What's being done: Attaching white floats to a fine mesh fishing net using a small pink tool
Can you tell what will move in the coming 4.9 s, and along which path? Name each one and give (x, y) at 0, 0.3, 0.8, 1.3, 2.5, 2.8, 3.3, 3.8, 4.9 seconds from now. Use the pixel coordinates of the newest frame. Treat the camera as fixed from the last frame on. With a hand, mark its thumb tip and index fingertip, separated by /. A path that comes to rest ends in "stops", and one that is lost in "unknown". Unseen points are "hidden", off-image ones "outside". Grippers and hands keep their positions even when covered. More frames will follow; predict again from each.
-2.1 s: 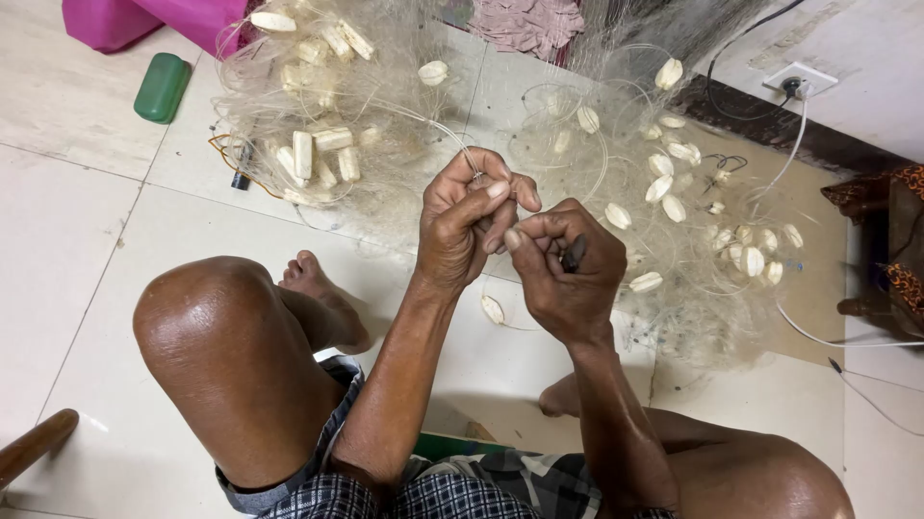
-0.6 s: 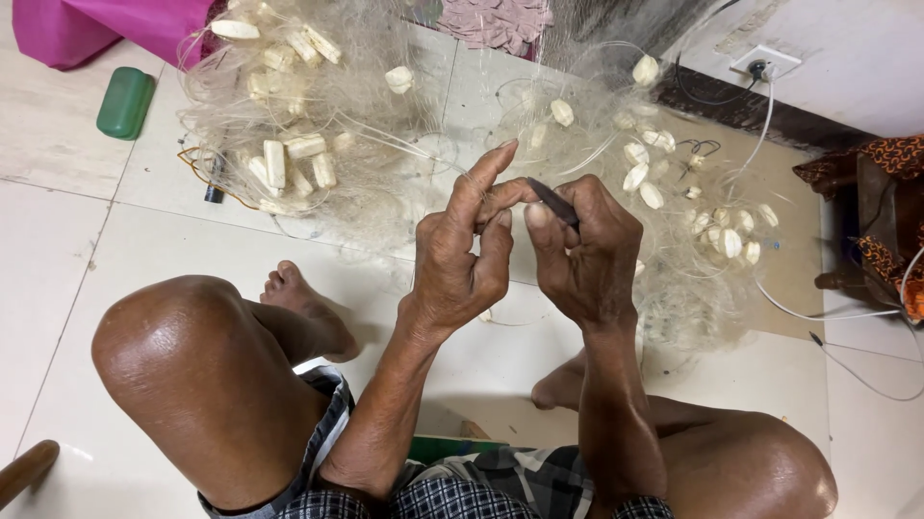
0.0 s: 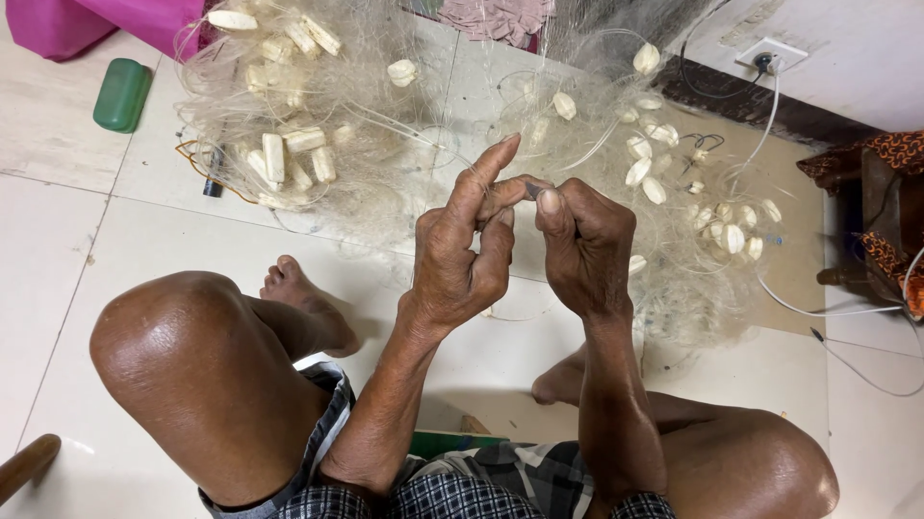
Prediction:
small dark-handled knife: (536, 192) (537, 195) (560, 243) (554, 261) (437, 400) (437, 400) (437, 400) (437, 400) hidden
white oval float: hidden hidden (505, 228) (505, 228) (505, 228) (505, 228) (557, 243) (525, 223) (478, 227)
fine mesh fishing net with float line: (466, 164) (467, 168) (449, 162) (424, 148) (421, 150) (442, 150) (455, 158) (438, 169) (407, 160)
left hand: (493, 207)/(510, 140) (498, 208)/(515, 143) (485, 206)/(495, 137) (463, 194)/(478, 153) (469, 183)/(469, 175) (488, 189)/(486, 184) (504, 189)/(502, 178) (516, 196)/(511, 125) (441, 187)/(460, 136)
right hand: (550, 193)/(542, 232) (553, 196)/(549, 239) (525, 215)/(546, 255) (502, 286)/(521, 274) (447, 350)/(453, 347) (513, 302)/(512, 282) (608, 218)/(561, 222) (520, 253)/(518, 255) (428, 375)/(435, 374)

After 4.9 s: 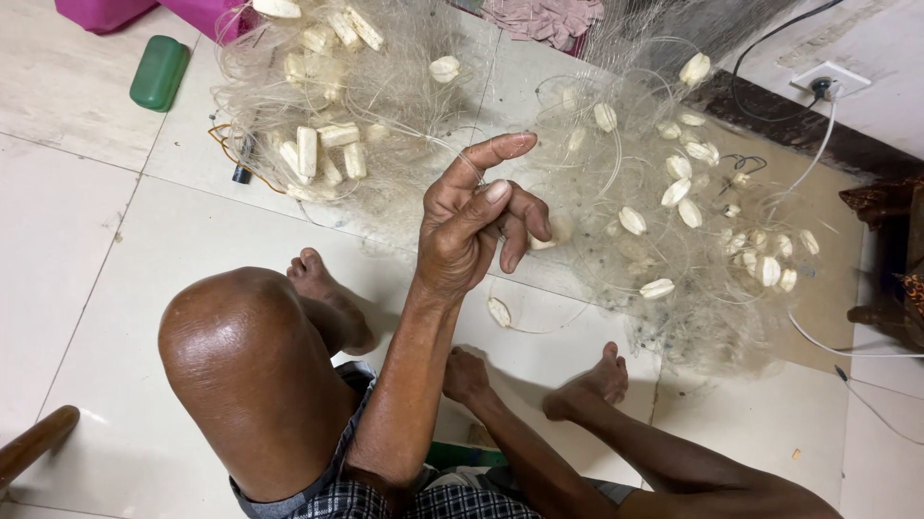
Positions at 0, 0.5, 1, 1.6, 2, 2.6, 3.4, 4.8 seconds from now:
small dark-handled knife: hidden (488, 370) (606, 329) (677, 222) (707, 227) hidden hidden hidden
fine mesh fishing net with float line: (466, 157) (454, 156) (467, 163) (489, 192) (507, 199) (513, 203) (517, 207) (512, 213)
left hand: (499, 187)/(522, 137) (494, 189)/(519, 146) (512, 193)/(543, 164) (568, 222)/(582, 196) (581, 225)/(600, 206) (577, 224)/(604, 207) (580, 225)/(608, 214) (579, 229)/(607, 224)
right hand: (444, 372)/(451, 371) (478, 351)/(471, 351) (597, 279)/(588, 254) (650, 205)/(578, 213) (624, 208)/(597, 218) (585, 230)/(610, 219) (631, 202)/(612, 239) (629, 221)/(616, 277)

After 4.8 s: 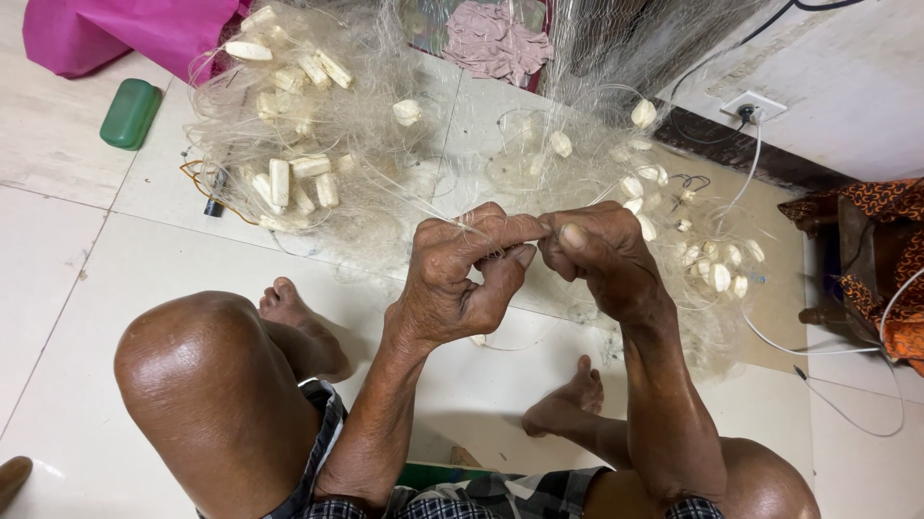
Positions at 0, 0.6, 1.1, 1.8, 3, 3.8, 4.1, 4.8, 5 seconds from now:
small dark-handled knife: hidden (451, 345) (425, 421) (430, 402) stops
pink netting needle: hidden hidden hidden hidden (617, 284) (693, 309) (708, 303) (701, 301) (693, 289)
white oval float: (499, 249) (499, 249) (499, 249) (499, 249) (648, 271) (744, 316) (753, 303) (728, 287) (720, 271)
fine mesh fishing net with float line: (466, 228) (403, 181) (422, 175) (443, 186) (488, 207) (492, 190) (479, 207) (482, 213) (472, 215)
left hand: (527, 240)/(550, 234) (459, 217)/(460, 198) (445, 190)/(462, 171) (455, 198)/(484, 179) (502, 208)/(521, 202) (546, 170)/(555, 188) (530, 182)/(546, 192) (486, 177)/(504, 180) (477, 171)/(491, 176)
right hand: (570, 230)/(567, 283) (474, 318)/(483, 352) (412, 383)/(411, 381) (426, 327)/(444, 328) (653, 260)/(623, 234) (734, 303)/(698, 267) (760, 296)/(717, 263) (750, 290)/(712, 266) (739, 276)/(707, 243)

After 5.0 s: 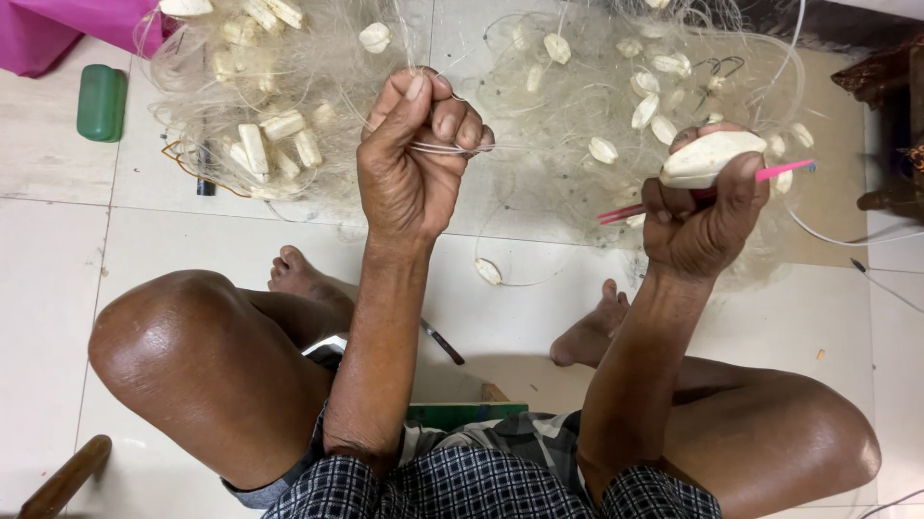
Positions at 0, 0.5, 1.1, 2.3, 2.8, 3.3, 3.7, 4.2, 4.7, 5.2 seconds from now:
pink netting needle: (705, 192) (618, 189) (644, 193) (540, 197) (529, 223) (512, 225) (533, 216) (532, 226) stops
white oval float: (712, 157) (573, 146) hidden (413, 80) (413, 80) (413, 80) hidden hidden hidden hidden
fine mesh fishing net with float line: (427, 146) (398, 148) (350, 145) (354, 146) (364, 140) (385, 133) (396, 128) (408, 125) (413, 127) (422, 141)
left hand: (416, 90)/(433, 92) (399, 98)/(423, 104) (386, 104)/(405, 115) (393, 118)/(413, 90) (407, 98)/(415, 98) (413, 102)/(425, 110) (428, 108)/(442, 117) (436, 106)/(450, 113) (443, 108)/(459, 115) (462, 132)/(467, 129)
right hand: (759, 166)/(721, 132) (613, 139)/(599, 126) (598, 167)/(599, 180) (463, 177)/(469, 170) (462, 192)/(463, 190) (450, 206)/(451, 205) (476, 199)/(475, 201) (471, 210)/(474, 210) (467, 220)/(470, 220) (471, 215)/(477, 216)

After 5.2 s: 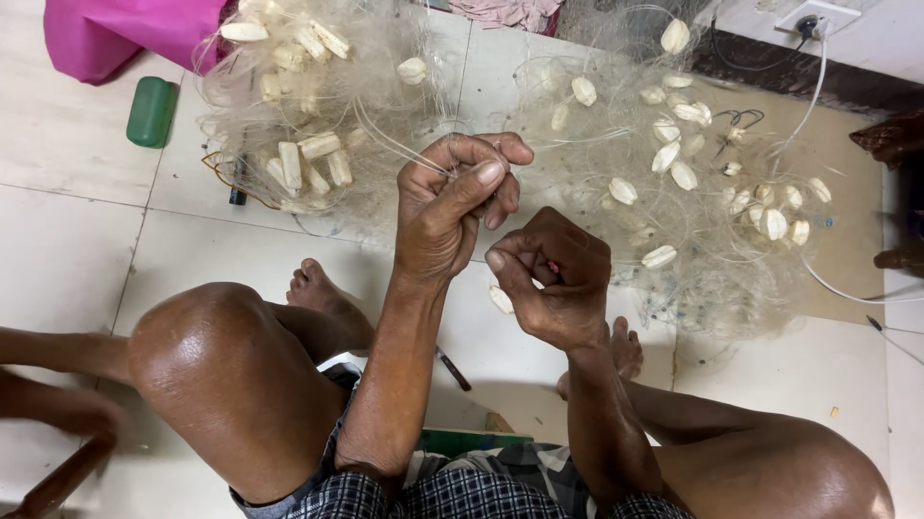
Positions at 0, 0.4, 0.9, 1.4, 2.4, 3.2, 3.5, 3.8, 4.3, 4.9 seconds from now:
pink netting needle: (553, 267) (578, 213) (609, 189) (544, 194) (617, 192) (624, 201) (619, 203) (614, 204) (618, 205) (642, 192)
white oval float: hidden hidden hidden hidden (551, 191) (552, 202) (546, 215) (549, 235) (553, 207) (576, 191)
fine mesh fishing net with float line: (449, 173) (454, 178) (445, 171) (455, 174) (457, 173) (463, 174) (468, 179) (461, 179) (459, 184) (472, 190)
left hand: (489, 167)/(494, 164) (493, 178)/(498, 174) (487, 173)/(489, 171) (494, 182)/(499, 178) (501, 175)/(499, 175) (534, 182)/(514, 187) (524, 195)/(513, 173) (521, 214)/(532, 157) (512, 173)/(533, 141) (516, 188)/(513, 184)
right hand: (492, 247)/(498, 248) (594, 173)/(552, 148) (601, 162)/(597, 166) (544, 151)/(521, 162) (600, 153)/(601, 158) (613, 161)/(615, 167) (607, 165)/(609, 171) (601, 165)/(603, 168) (606, 170)/(608, 173) (629, 151)/(630, 158)

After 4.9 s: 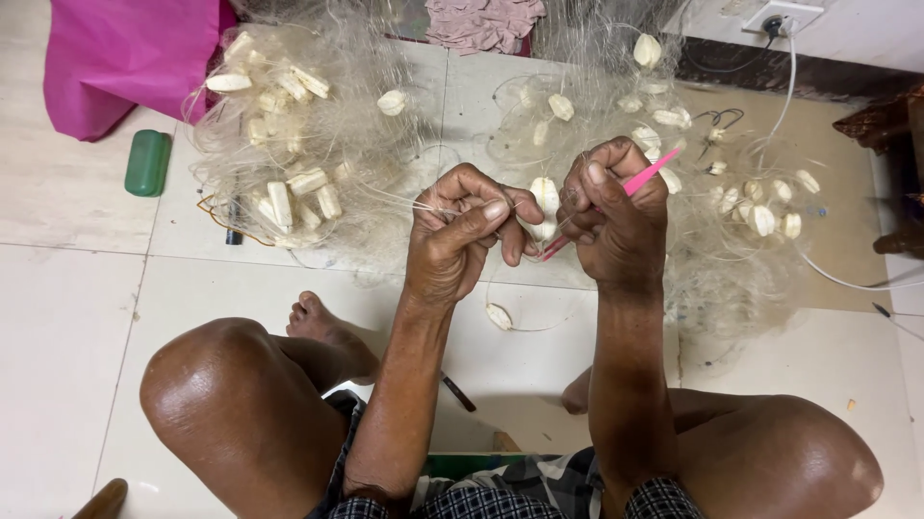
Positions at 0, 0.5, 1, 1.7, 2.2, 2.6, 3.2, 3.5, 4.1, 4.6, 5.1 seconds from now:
pink netting needle: (611, 202) (611, 195) (623, 197) (660, 269) (612, 315) (594, 231) (570, 265) (623, 231) (557, 260) (553, 248) (579, 249)
white oval float: (544, 206) (541, 215) (557, 247) (525, 247) (501, 246) (499, 259) (483, 250) (473, 249) (491, 256) (498, 261) hidden
fine mesh fishing net with float line: (453, 212) (457, 208) (452, 203) (435, 199) (432, 196) (435, 201) (427, 194) (423, 193) (426, 199) (433, 209) (428, 221)
left hand: (494, 207)/(490, 204) (488, 207)/(488, 205) (481, 207)/(480, 205) (473, 206)/(469, 207) (454, 201)/(456, 201) (460, 211)/(462, 211) (463, 207)/(462, 208) (458, 205)/(457, 205) (455, 209)/(452, 211) (465, 219)/(462, 223) (476, 228)/(473, 219)
right hand: (595, 165)/(597, 171) (582, 161)/(585, 166) (568, 190)/(569, 182) (587, 259)/(583, 255) (545, 325)/(534, 327) (526, 220)/(536, 181) (505, 263)/(508, 245) (635, 235)/(579, 220) (539, 269)/(542, 249) (527, 248)/(539, 235) (527, 268)/(551, 246)

